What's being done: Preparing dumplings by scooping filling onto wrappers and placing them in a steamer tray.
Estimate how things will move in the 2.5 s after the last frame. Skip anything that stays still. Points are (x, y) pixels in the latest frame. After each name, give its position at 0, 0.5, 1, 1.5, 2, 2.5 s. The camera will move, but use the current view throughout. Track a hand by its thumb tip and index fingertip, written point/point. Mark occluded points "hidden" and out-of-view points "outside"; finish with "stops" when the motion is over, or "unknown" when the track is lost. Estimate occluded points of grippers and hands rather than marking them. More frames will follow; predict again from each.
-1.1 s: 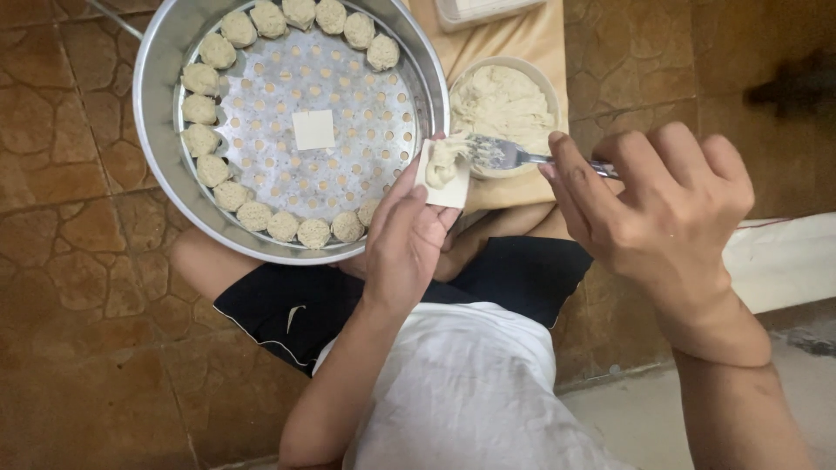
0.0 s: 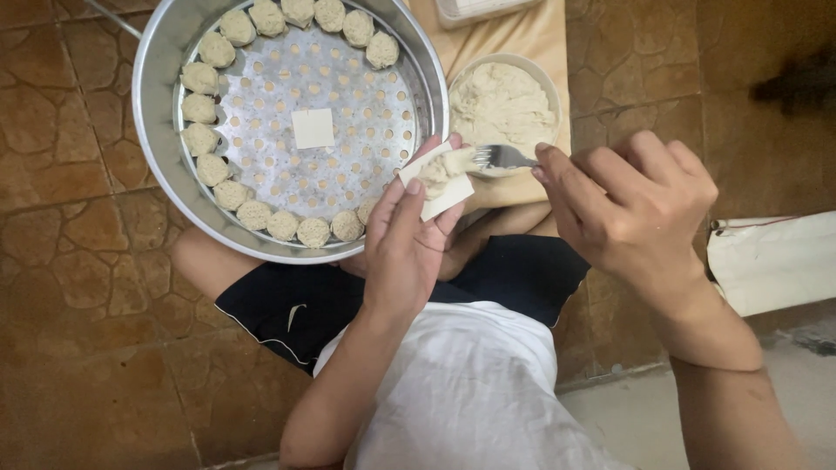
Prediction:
metal fork: (525, 161) (521, 162) (521, 176) (526, 177) (533, 184) (535, 186)
left hand: (423, 188)/(439, 140) (419, 183)/(440, 141) (422, 188)/(445, 141) (435, 188)/(459, 149) stops
right hand: (548, 142)/(548, 142) (547, 157)/(545, 156) (547, 185)/(533, 162) (554, 177)/(552, 172) (565, 156)/(571, 168) (573, 159)/(567, 169)

